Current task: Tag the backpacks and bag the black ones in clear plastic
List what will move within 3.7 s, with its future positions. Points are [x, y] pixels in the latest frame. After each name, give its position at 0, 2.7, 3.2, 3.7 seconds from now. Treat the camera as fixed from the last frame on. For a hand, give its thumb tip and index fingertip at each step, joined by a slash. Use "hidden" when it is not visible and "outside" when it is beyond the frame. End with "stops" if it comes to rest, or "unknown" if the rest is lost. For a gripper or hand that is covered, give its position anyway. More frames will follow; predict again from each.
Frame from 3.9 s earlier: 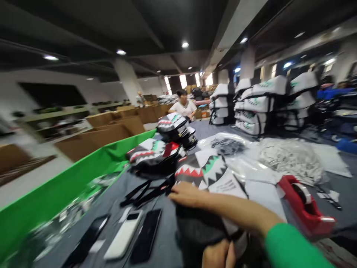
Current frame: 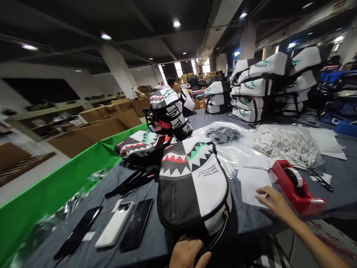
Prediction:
thin white wrapping sheet: [255, 186] outside outside outside
left hand: [206, 249]/[200, 256] [174, 245]/[181, 255] outside/[198, 262] [203, 266]/[202, 265]

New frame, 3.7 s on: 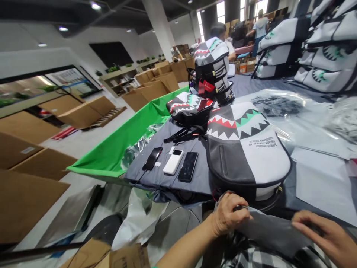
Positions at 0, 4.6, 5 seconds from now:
thin white wrapping sheet: [272, 230] [271, 203] [260, 206]
left hand: [252, 217]/[249, 215] [245, 202]/[254, 202] [244, 207]/[242, 203]
right hand: [292, 224]/[292, 224] [311, 208]/[296, 209] [282, 203]/[275, 205]

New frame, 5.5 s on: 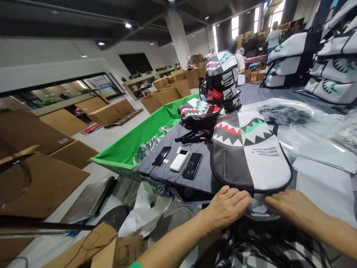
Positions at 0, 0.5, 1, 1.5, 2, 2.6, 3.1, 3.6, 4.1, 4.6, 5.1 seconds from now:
thin white wrapping sheet: [259, 208] [260, 214] [259, 218] [255, 214] [253, 218] [272, 215] [271, 216] [255, 214] [266, 213] [279, 213] [285, 217]
left hand: [245, 206]/[249, 199] [249, 221]/[241, 221] [244, 221]/[239, 221] [240, 215]/[232, 214] [232, 232]/[237, 228] [271, 220]/[262, 234] [266, 220]/[252, 226] [241, 214]/[242, 212] [260, 216]/[260, 197] [288, 204]/[285, 230] [278, 225]/[273, 225]
right hand: [274, 198]/[272, 208] [262, 205]/[270, 214] [266, 210]/[269, 212] [277, 206]/[275, 208] unknown

